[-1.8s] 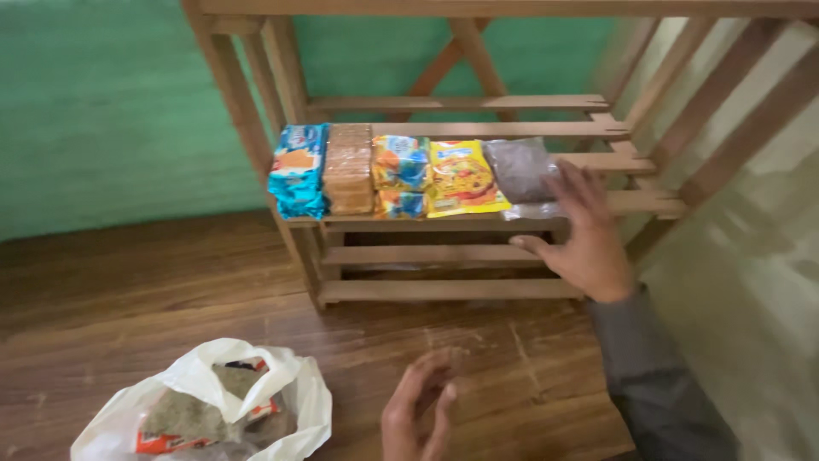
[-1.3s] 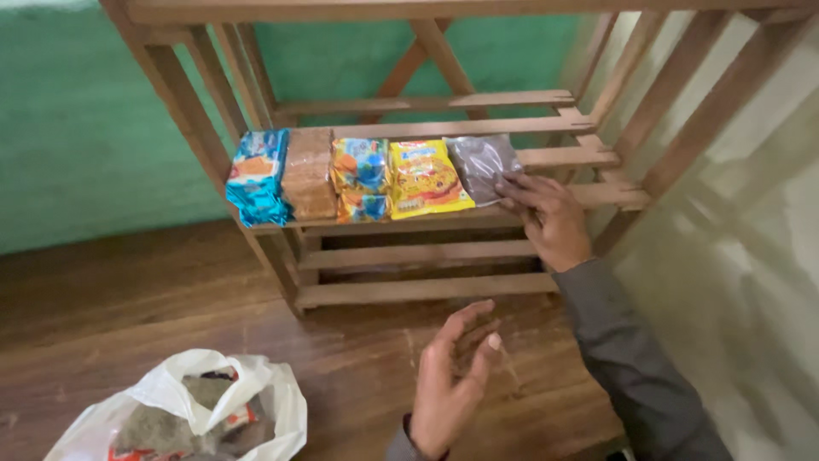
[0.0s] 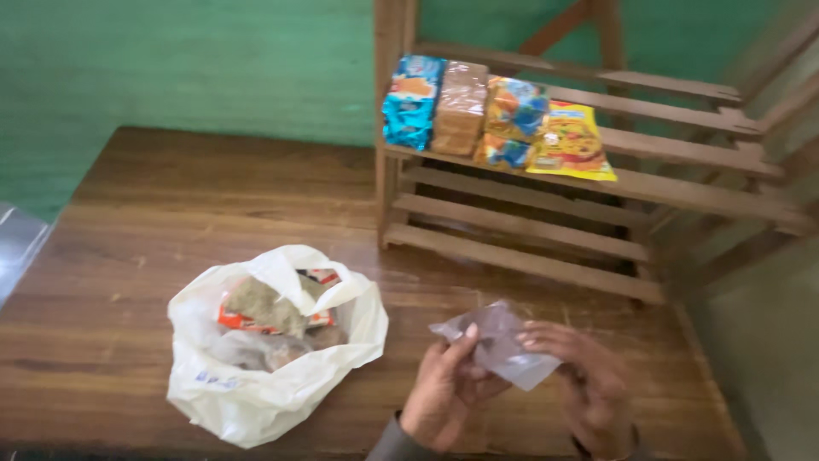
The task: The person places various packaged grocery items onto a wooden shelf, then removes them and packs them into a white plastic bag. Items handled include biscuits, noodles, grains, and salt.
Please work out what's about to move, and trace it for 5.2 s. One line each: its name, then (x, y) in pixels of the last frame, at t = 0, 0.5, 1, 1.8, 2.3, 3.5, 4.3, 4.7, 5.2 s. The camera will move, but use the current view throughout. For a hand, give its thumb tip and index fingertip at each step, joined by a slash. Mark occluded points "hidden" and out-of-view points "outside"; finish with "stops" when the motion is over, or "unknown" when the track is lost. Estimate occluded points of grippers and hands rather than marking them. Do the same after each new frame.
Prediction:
clear pouch of dark grains: (496, 343) (337, 352) (283, 316) (267, 315) (271, 309) stops
yellow noodle packet: (571, 142) (571, 142) (571, 142) (571, 142) (571, 142) (558, 306) (322, 353) (309, 314) (329, 291)
left hand: (468, 333)/(488, 325) (315, 360)/(307, 335) (266, 313)/(253, 296) (304, 327)/(289, 309) (539, 257)/(533, 222) (518, 298)/(531, 280) (307, 350)/(315, 330) (304, 303)/(291, 281) (336, 295)/(303, 273)
right hand: (554, 361)/(533, 345) (390, 373)/(356, 357) (338, 337)/(313, 311) (471, 263)/(463, 254) (566, 191)/(595, 139) (611, 323)/(609, 305) (387, 365)/(353, 349) (360, 330)/(339, 308) (356, 331)/(346, 291)

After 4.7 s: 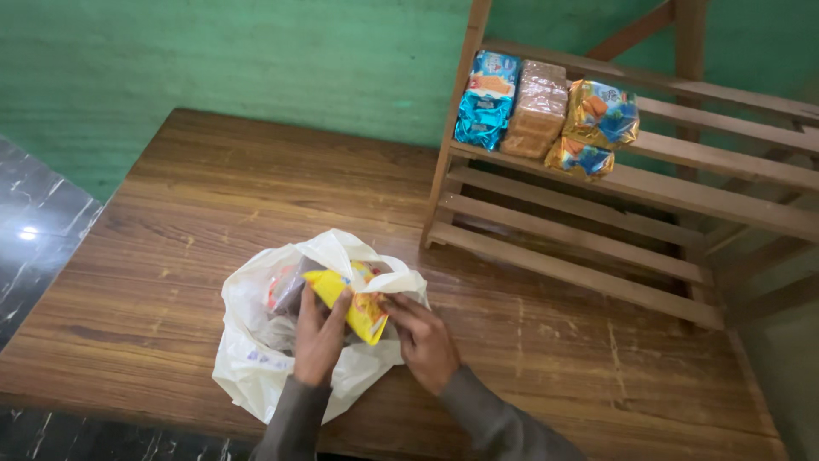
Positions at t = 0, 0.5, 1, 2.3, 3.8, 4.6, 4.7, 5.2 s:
yellow noodle packet: (354, 302) (373, 282) (388, 285) (409, 277) stops
gold and blue biscuit pack: (603, 114) (603, 114) (603, 114) (603, 115) (369, 293) (386, 312) stops
gold and blue biscuit pack: (581, 158) (581, 158) (581, 158) (581, 158) (581, 158) (581, 158) (581, 158) (592, 184)
left hand: (347, 292)/(334, 269) (377, 286)/(345, 262) (382, 275)/(371, 260) (577, 199)/(557, 151) (389, 307)/(372, 273) (489, 262)/(482, 228) (535, 226)/(523, 185) (564, 221)/(553, 184)
right hand: (400, 324)/(382, 300) (392, 325)/(385, 284) (403, 319)/(402, 296) (581, 134)/(615, 91) (397, 313)/(388, 279) (554, 187)/(614, 130) (548, 188)/(612, 124) (580, 214)/(611, 189)

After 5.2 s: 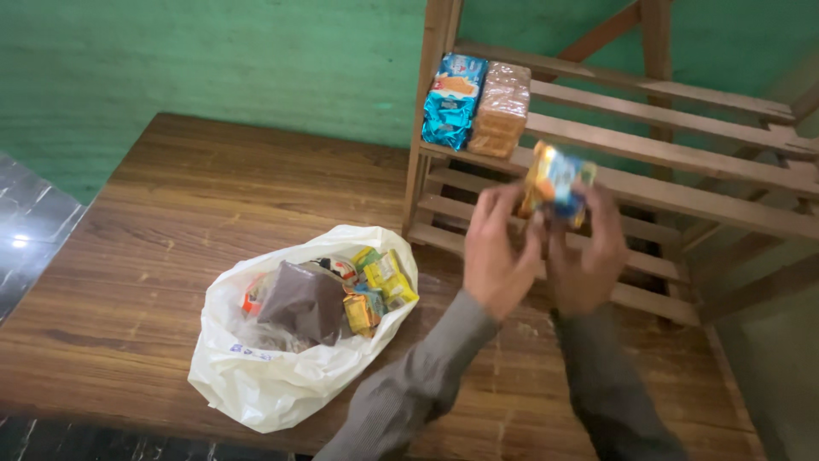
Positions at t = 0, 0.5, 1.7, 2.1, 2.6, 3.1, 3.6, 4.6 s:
gold and blue biscuit pack: (558, 183) (381, 290) (353, 272) stops
clear pack of brown biscuits: (503, 100) (503, 100) (503, 100) (508, 101) (487, 205) (341, 289) (328, 278) (292, 319)
white plastic bag: (301, 327) (301, 327) (301, 327) (301, 327) (301, 327) (301, 327) (301, 327) (283, 297)
left hand: (533, 219)/(521, 184) (386, 324)/(369, 293) (428, 251)/(423, 215) (488, 169)/(482, 121) (469, 261)/(457, 220) (347, 318)/(319, 290) (344, 326)/(317, 297) (286, 361)/(292, 330)
right hand: (550, 213)/(578, 188) (392, 305)/(398, 279) (475, 156)/(516, 93) (501, 130)/(515, 94) (498, 251)/(520, 212) (363, 326)/(361, 294) (343, 309)/(351, 272) (399, 160)/(390, 152)

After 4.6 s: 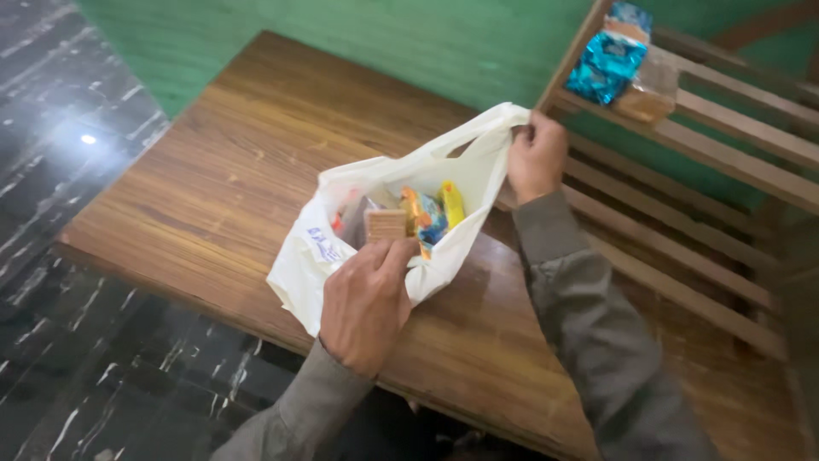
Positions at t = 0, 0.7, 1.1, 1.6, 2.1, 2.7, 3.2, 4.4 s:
clear pack of brown biscuits: (649, 86) (649, 86) (649, 86) (667, 95) (683, 90) (693, 180) (441, 223) (442, 209)
white plastic bag: (390, 224) (397, 236) stops
left hand: (397, 278)/(413, 250) (425, 347)/(430, 316) (549, 296)/(555, 259) (621, 154)/(638, 95) (626, 168)/(656, 94) (653, 311)/(698, 257) (443, 294)/(437, 233) (562, 230)/(569, 180)
right hand: (522, 123)/(514, 113) (479, 174)/(476, 156) (626, 156)/(649, 135) (627, 135)/(661, 87) (652, 122)/(678, 94) (659, 245)/(690, 212) (449, 252)/(447, 214) (625, 122)/(657, 89)

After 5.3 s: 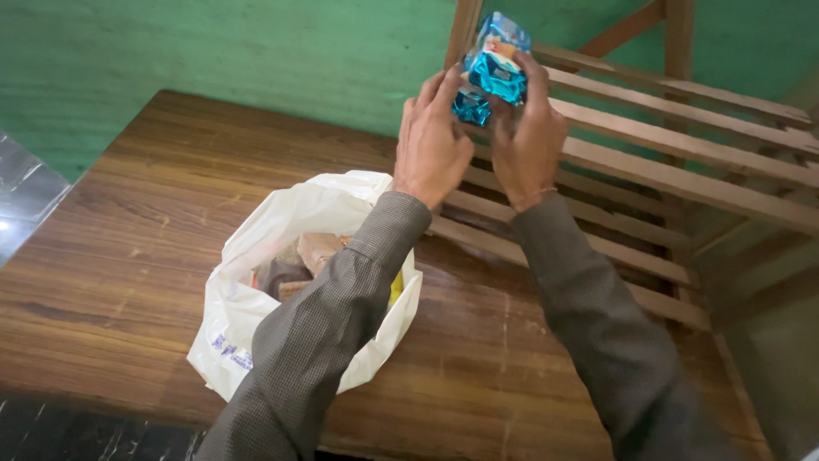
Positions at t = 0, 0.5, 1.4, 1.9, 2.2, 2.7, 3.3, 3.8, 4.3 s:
blue biscuit pack: (498, 60) (399, 210) (283, 263) (294, 273) stops
blue biscuit pack: (471, 105) (471, 105) (471, 105) (471, 105) (470, 85) (488, 91) (451, 205) (353, 255) (371, 256)
left hand: (446, 126)/(454, 64) (382, 243)/(358, 195) (276, 301)/(275, 275) (375, 242)/(378, 218) (437, 147)/(435, 116) (454, 134)/(443, 97) (439, 252)/(416, 194) (345, 288)/(339, 256) (372, 337)/(358, 312)
right hand: (491, 92)/(517, 52) (428, 261)/(436, 211) (326, 280)/(301, 240) (466, 146)/(484, 115) (453, 130)/(470, 78) (494, 115)/(505, 80) (455, 256)/(499, 212) (371, 286)/(365, 251) (370, 301)/(378, 255)

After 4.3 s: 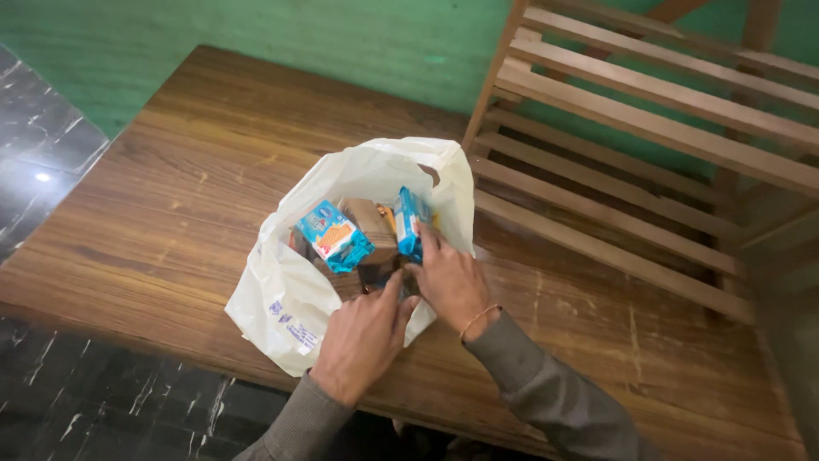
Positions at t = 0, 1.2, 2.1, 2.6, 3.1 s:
blue biscuit pack: (412, 223) (448, 237) (448, 237) (448, 237) (439, 247)
left hand: (413, 303)/(398, 277) (461, 339)/(459, 305) (417, 309)/(405, 271) (378, 290)/(347, 259) (448, 279)/(434, 253)
right hand: (410, 268)/(419, 222) (493, 350)/(495, 320) (491, 347)/(490, 327) (449, 261)/(458, 235) (446, 282)/(454, 251)

